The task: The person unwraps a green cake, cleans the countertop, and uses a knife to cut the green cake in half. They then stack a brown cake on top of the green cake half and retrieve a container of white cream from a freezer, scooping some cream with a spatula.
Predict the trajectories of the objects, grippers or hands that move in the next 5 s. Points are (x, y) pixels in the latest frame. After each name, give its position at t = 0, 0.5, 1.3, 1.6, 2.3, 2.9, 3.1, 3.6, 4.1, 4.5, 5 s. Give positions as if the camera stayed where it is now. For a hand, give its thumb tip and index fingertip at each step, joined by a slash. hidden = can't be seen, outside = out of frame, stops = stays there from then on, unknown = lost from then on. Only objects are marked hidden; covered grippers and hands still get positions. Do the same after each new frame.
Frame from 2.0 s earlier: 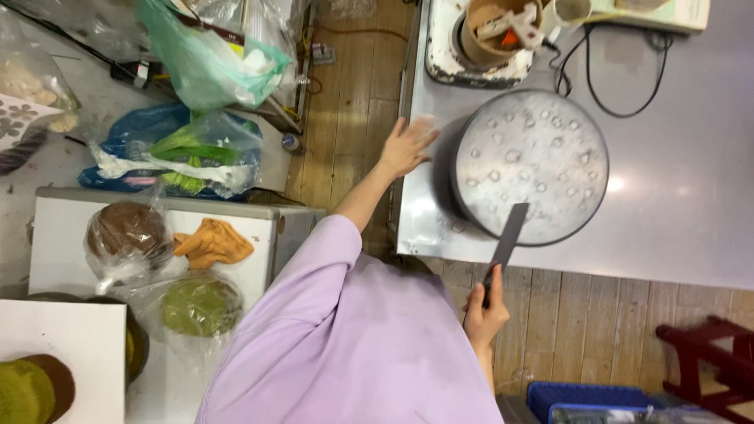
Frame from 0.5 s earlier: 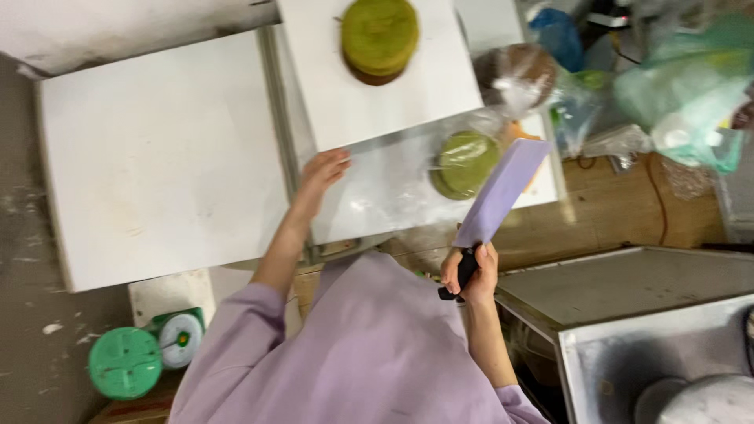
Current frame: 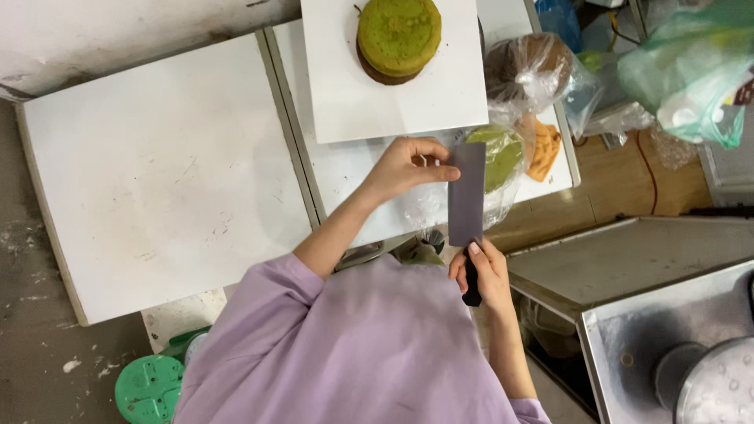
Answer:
black-handled cleaver knife: (468, 218) (474, 226) (562, 253) (631, 284) (580, 241) (519, 224) (502, 231) (490, 215) (424, 140) (418, 132) (410, 148)
orange cloth: (543, 148) (543, 148) (543, 148) (517, 118) (545, 116) (540, 138) stops
square white cake board: (395, 57) (395, 57) (395, 57) (395, 57) (395, 57) (378, 53) (391, 57) (390, 86) (357, 112) stops
round green cake stacked on brown cake: (398, 38) (398, 38) (398, 38) (398, 38) (398, 38) (377, 28) (395, 32) (392, 72) (364, 106) stops
left hand: (452, 177)/(448, 174) (408, 131)/(410, 140) (560, 186)/(551, 185) (532, 125)/(520, 116) (527, 115)/(541, 84) (362, 113)/(361, 109) (380, 103)/(379, 101) (373, 153)/(375, 152) (353, 141)/(343, 135) (382, 84)/(373, 60) (380, 79)/(367, 54)
right hand: (475, 246)/(459, 252) (478, 263)/(492, 234) (550, 285)/(588, 274) (607, 314)/(651, 308) (566, 282)/(591, 263) (514, 252)/(506, 241) (487, 258)/(489, 248) (475, 242)/(483, 230) (428, 161)/(423, 162) (421, 151)/(417, 149) (413, 169)/(408, 169)

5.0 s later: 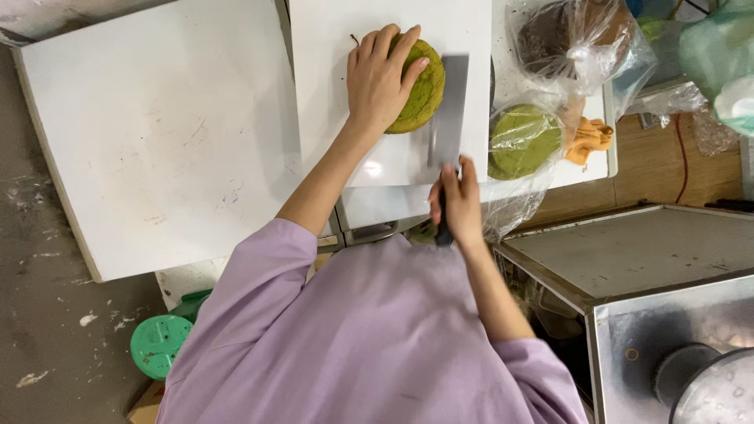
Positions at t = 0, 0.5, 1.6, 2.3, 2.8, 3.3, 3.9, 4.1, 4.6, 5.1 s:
black-handled cleaver knife: (447, 139) (444, 99) (465, 147) (446, 135) (444, 206) (463, 179) (444, 148) (429, 148) (421, 148) (464, 90)
square white cake board: (391, 92) (394, 92) (404, 101) (415, 88) (415, 94) (409, 93) (411, 90) (412, 84) (417, 78) (424, 77)
round green cake stacked on brown cake: (401, 85) (404, 85) (411, 83) (427, 71) (424, 82) (415, 82) (415, 73) (415, 69) (417, 61) (421, 55)
left hand: (424, 59)/(414, 29) (425, 59)/(416, 34) (435, 65)/(434, 19) (436, 57)/(407, 12) (452, 53)/(458, 22) (462, 90)/(457, 81) (433, 45)/(441, 15) (430, 39)/(436, 13) (424, 26)/(419, 1) (429, 26)/outside
right hand: (447, 163)/(441, 162) (437, 116)/(431, 123) (469, 149)/(465, 157) (448, 133)/(445, 143) (449, 227)/(443, 232) (465, 200)/(459, 205) (442, 169)/(435, 174) (427, 171)/(424, 175) (420, 161)/(419, 171) (463, 98)/(461, 109)

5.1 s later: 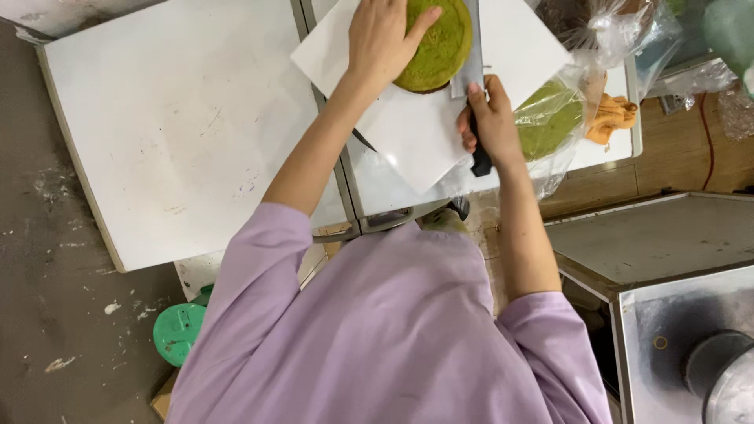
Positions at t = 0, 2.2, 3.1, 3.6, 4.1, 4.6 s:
black-handled cleaver knife: (472, 77) (443, 70) (424, 110) (451, 121) (432, 121) (413, 75)
square white cake board: (430, 65) (406, 51) (418, 62) (431, 71) (438, 75) (422, 88)
round green cake stacked on brown cake: (426, 42) (407, 34) (418, 46) (433, 62) (444, 64) (434, 79)
left hand: (436, 12)/outside (443, 14)/outside (431, 20)/outside (415, 47)/(404, 2) (415, 53)/(402, 22) (389, 85)/(368, 44)
right hand: (472, 85)/(469, 97) (445, 68)/(448, 87) (428, 117)/(424, 133) (455, 125)/(457, 137) (436, 124)/(437, 134) (423, 144)/(435, 124)

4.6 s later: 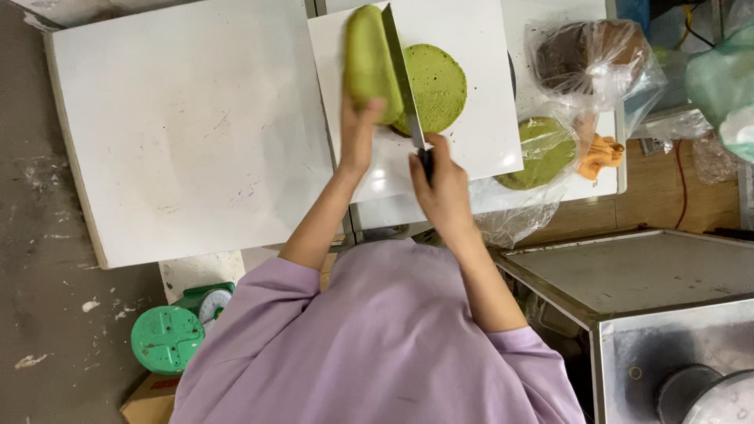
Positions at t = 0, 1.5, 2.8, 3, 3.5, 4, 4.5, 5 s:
black-handled cleaver knife: (406, 92) (513, 100) stops
thin green cake top slice: (370, 65) (463, 256) hidden hidden hidden hidden hidden hidden
clear plastic bag with green cake: (541, 154) (541, 154) (532, 154) (532, 151) (556, 155) (595, 322) (608, 362) (612, 384)
left hand: (383, 100)/(362, 58) (459, 256)/(466, 220) (478, 203)/(466, 182) (466, 236)/(449, 208) (530, 200)/(536, 192) (645, 325)/(665, 336) (619, 368)/(705, 357) (654, 390)/(655, 380)
right hand: (416, 158)/(428, 138) (497, 244)/(577, 224) (523, 243)/(543, 218) (513, 240)/(528, 233) (550, 232)/(549, 228) (559, 332)/(627, 269) (615, 332)/(624, 328) (627, 420)/(662, 404)

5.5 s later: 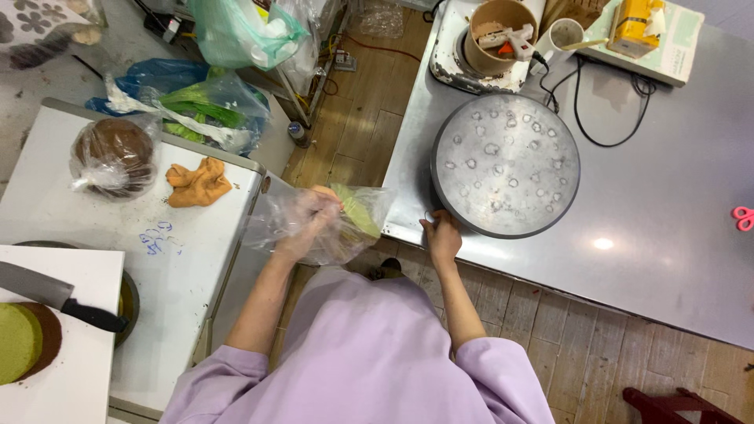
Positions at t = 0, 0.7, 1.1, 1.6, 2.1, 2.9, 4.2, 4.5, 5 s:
clear plastic bag with green cake: (336, 221) (376, 241) (382, 235) (372, 213) (395, 244) (417, 244) (419, 201) stops
thin rubber band: hidden hidden (419, 225) (405, 242) hidden hidden hidden hidden hidden
left hand: (334, 206)/(336, 201) (390, 240)/(393, 226) (398, 235)/(407, 226) (390, 204)/(388, 198) (414, 240)/(420, 234) (427, 225)/(452, 233) (412, 197)/(417, 187) (416, 195)/(415, 187) (421, 199)/(427, 189)
right hand: (424, 220)/(435, 217) (404, 235)/(408, 218) (423, 235)/(432, 226) (419, 252)/(411, 262) (456, 215)/(459, 189) (447, 216)/(437, 217) (419, 209)/(426, 188) (420, 210)/(430, 188) (423, 197)/(434, 175)

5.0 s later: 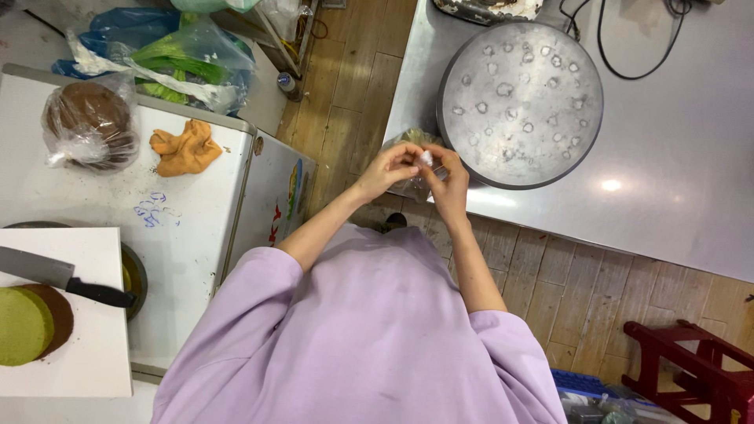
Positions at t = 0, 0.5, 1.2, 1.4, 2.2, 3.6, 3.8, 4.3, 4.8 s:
left hand: (418, 168)/(425, 157) (407, 158)/(404, 151) (428, 165)/(440, 133) (427, 161)/(441, 116) (421, 141)/(406, 123) (430, 160)/(444, 124) (423, 145)/(424, 114) (429, 148)/(434, 121) (414, 118)/(408, 114)
right hand: (420, 166)/(432, 141) (428, 161)/(439, 140) (431, 170)/(446, 153) (422, 170)/(438, 156) (410, 164)/(423, 153) (427, 163)/(430, 157) (418, 169)/(431, 159) (435, 160)/(439, 154) (428, 163)/(438, 146)

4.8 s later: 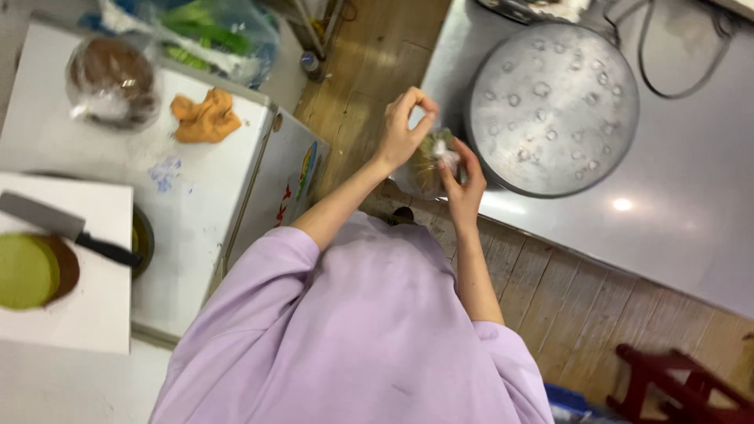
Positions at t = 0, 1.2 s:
clear plastic bag with green cake: (429, 164) (65, 74)
left hand: (434, 117)/(428, 112) (11, 84)/(50, 87)
right hand: (442, 164)/(455, 148) (229, 126)/(226, 99)

